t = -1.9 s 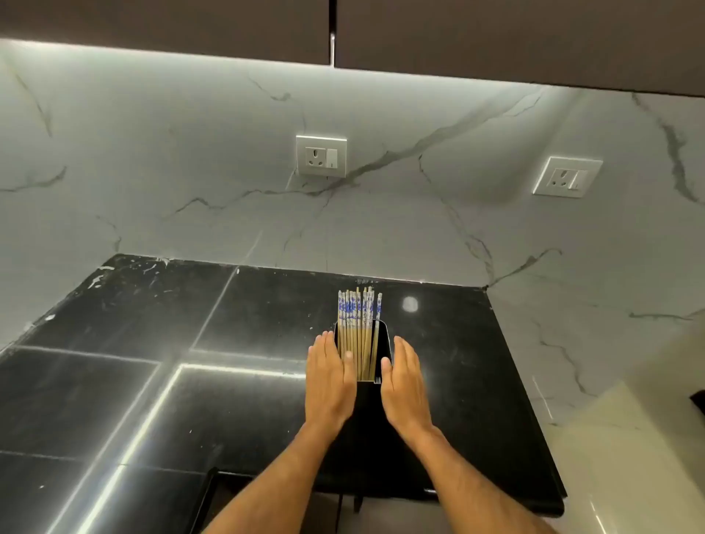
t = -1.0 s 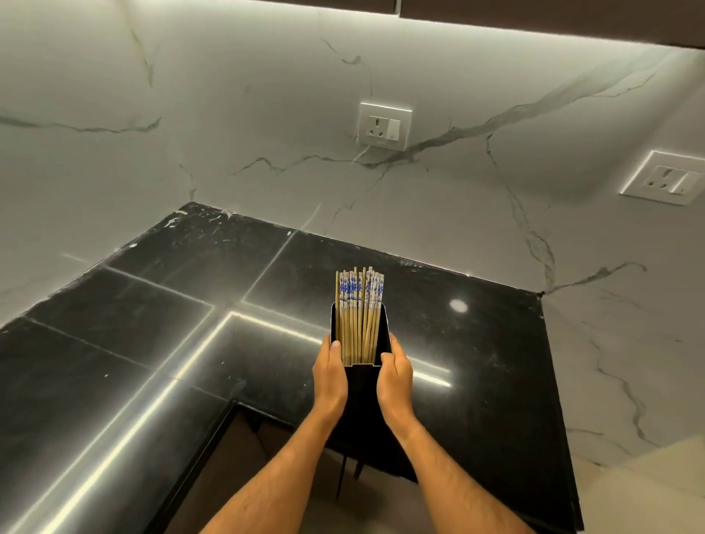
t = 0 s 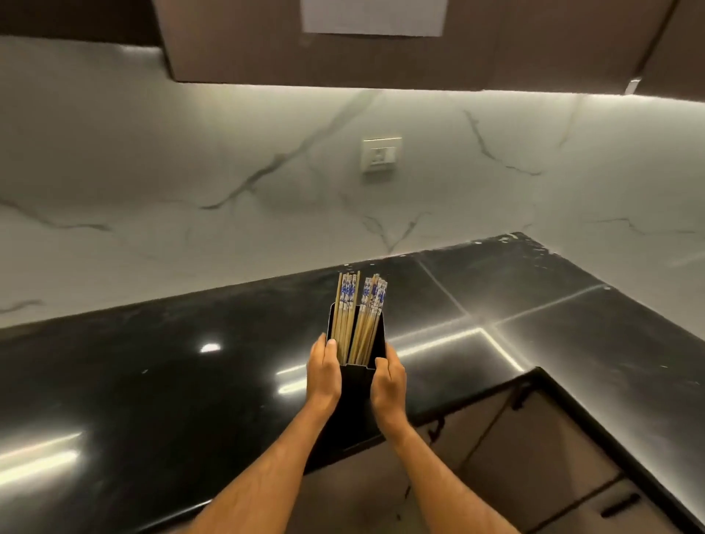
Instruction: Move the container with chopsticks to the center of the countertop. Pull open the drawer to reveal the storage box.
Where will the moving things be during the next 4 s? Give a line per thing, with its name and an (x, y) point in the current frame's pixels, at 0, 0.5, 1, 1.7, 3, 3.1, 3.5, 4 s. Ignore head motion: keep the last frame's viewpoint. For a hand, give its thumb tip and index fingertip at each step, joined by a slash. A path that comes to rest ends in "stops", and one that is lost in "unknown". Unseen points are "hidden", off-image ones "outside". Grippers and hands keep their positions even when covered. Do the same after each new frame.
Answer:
black chopstick container: (356, 366) (174, 408) (88, 426) (74, 426) (56, 430) stops
left hand: (332, 338)/(338, 335) (131, 391)/(149, 381) (35, 413)/(60, 404) (20, 409)/(31, 400) outside outside outside outside
right hand: (379, 359)/(366, 337) (194, 390)/(175, 370) (107, 403)/(88, 383) (85, 399)/(86, 382) outside outside outside outside

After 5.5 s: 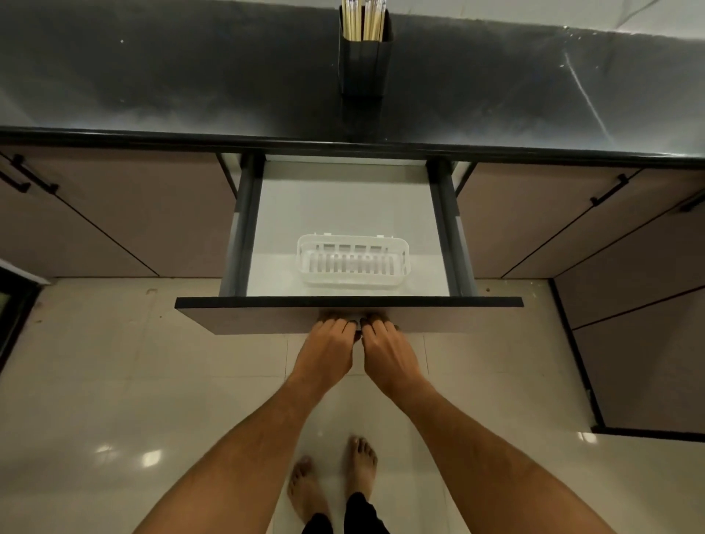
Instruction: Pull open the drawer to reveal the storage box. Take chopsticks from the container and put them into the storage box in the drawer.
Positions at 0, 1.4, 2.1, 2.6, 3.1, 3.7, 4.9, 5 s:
kitchen drawer with black handle: (349, 259) (364, 251) (364, 251) (364, 251) hidden hidden hidden hidden
left hand: (351, 344)/(354, 336) (381, 60)/(362, 6) outside outside outside outside (358, 10)/outside outside
right hand: (370, 347)/(363, 333) (420, 81)/(445, 36) (378, 14)/outside outside outside (350, 1)/outside (361, 0)/outside outside

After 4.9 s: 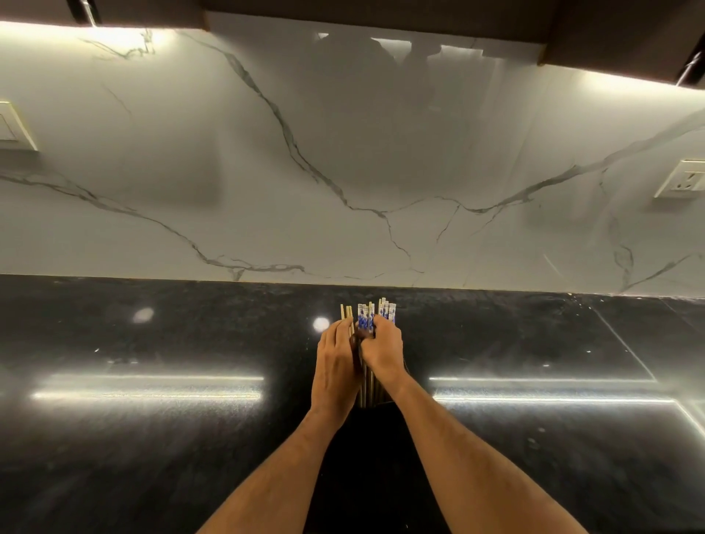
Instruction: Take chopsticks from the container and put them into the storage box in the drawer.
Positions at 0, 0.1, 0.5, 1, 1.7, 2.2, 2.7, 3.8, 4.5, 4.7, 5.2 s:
bunch of blue-patterned wooden chopsticks: (367, 361) (371, 358) (383, 320) (393, 361) (365, 386) (359, 321) (357, 328) (366, 337) (386, 388) (391, 390) (397, 395)
left hand: (364, 352)/(351, 321) (363, 343)/(349, 317) (390, 318)/(400, 323) (404, 350)/(418, 361) (381, 370)/(394, 374) (362, 308)/(373, 299) (361, 312)/(368, 301) (374, 319)/(390, 319) (403, 378)/(418, 381) (406, 380)/(421, 383) (412, 388)/(429, 391)
right hand: (367, 333)/(366, 328) (369, 326)/(368, 324) (386, 277)/(381, 272) (407, 286)/(409, 293) (521, 199)/(516, 208) (408, 350)/(401, 337) (376, 365)/(370, 371) (367, 400)/(361, 400) (406, 315)/(410, 289) (412, 312)/(418, 279) (421, 314)/(423, 282)

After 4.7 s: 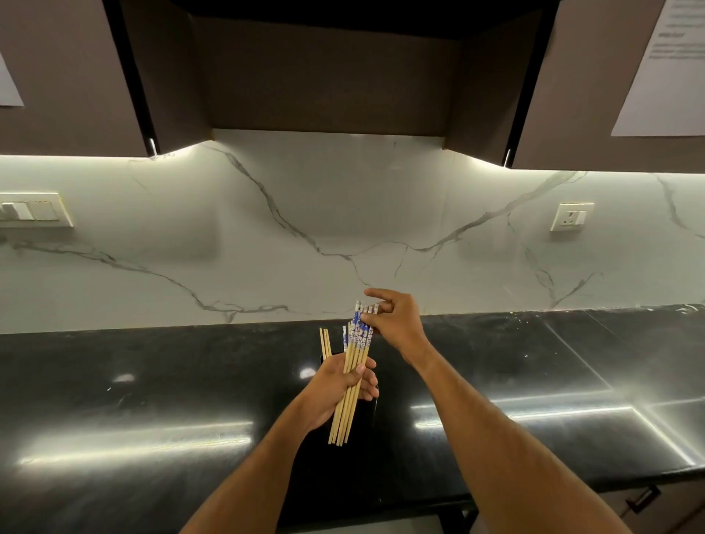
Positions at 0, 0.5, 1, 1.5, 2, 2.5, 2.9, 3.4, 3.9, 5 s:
bunch of blue-patterned wooden chopsticks: (352, 374) (357, 378) (361, 376) (363, 379) (367, 381) (368, 369) (372, 384) (366, 393) (349, 480) outside
left hand: (362, 365)/(374, 368) (366, 369)/(379, 373) (368, 371)/(382, 374) (371, 372)/(384, 376) (376, 375)/(389, 378) (368, 369)/(371, 367) (375, 394)/(378, 394) (368, 401)/(367, 395) (341, 487)/(345, 480) outside
right hand: (364, 318)/(366, 295) (370, 319)/(370, 298) (374, 314)/(381, 290) (376, 320)/(373, 309) (372, 323)/(375, 309) (389, 318)/(395, 310) (398, 333)/(402, 326) (406, 341)/(421, 323) (377, 480)/(372, 480) outside

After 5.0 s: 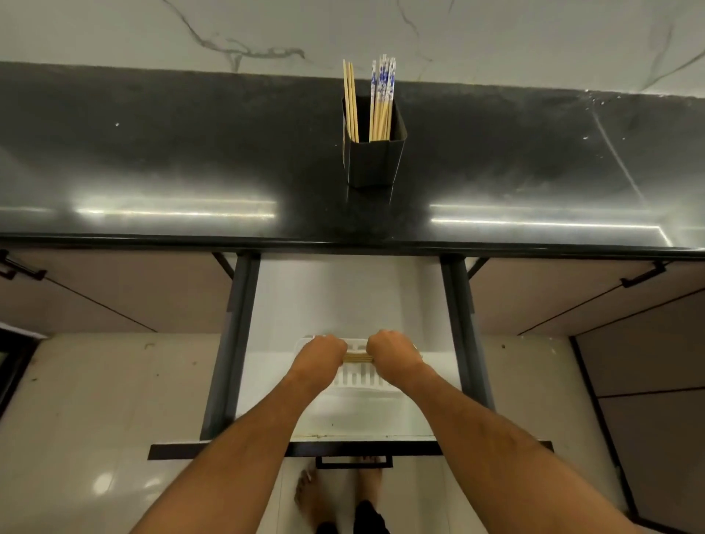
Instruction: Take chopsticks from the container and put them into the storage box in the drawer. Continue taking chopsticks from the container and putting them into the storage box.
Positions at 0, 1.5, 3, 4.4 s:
bunch of blue-patterned wooden chopsticks: (357, 356) (356, 382) (356, 383) hidden
left hand: (330, 355)/(337, 357) (334, 364)/(339, 368) (291, 357)/(297, 367) (349, 109)/(333, 78)
right hand: (387, 354)/(380, 357) (383, 371)/(375, 366) (419, 345)/(414, 364) (395, 132)/(424, 101)

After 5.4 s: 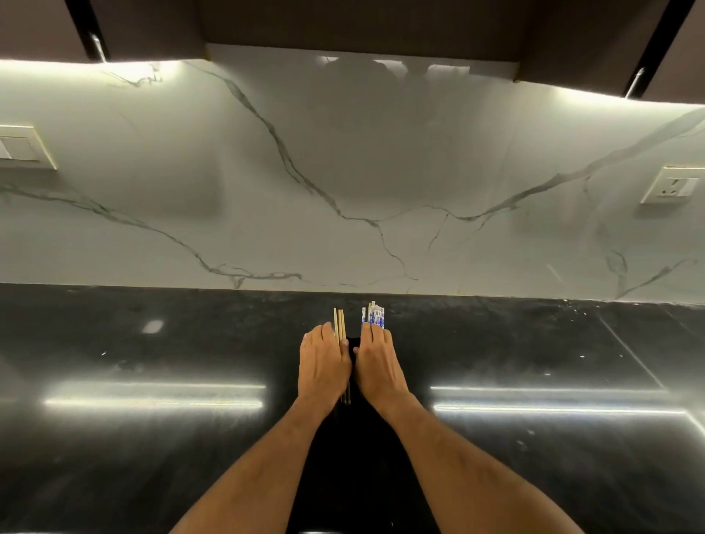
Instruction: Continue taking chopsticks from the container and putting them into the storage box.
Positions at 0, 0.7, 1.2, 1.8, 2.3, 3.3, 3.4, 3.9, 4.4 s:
bunch of blue-patterned wooden chopsticks: (369, 352) (369, 352) (351, 352) (360, 348) (373, 322) (345, 393) (337, 390) (345, 354) (354, 345)
left hand: (340, 337)/(334, 328) (342, 331)/(346, 334) (339, 335)/(345, 336) (343, 336)/(339, 323) (377, 331)/(387, 336) (343, 419)/(361, 423) (333, 417)/(353, 420) (349, 368)/(371, 360) (366, 356)/(383, 353)
right hand: (357, 347)/(364, 328) (363, 338)/(366, 319) (348, 338)/(345, 338) (354, 345)/(356, 339) (369, 299)/(367, 291) (361, 367)/(363, 359) (367, 349)/(370, 340) (359, 397)/(328, 375) (390, 392)/(367, 369)

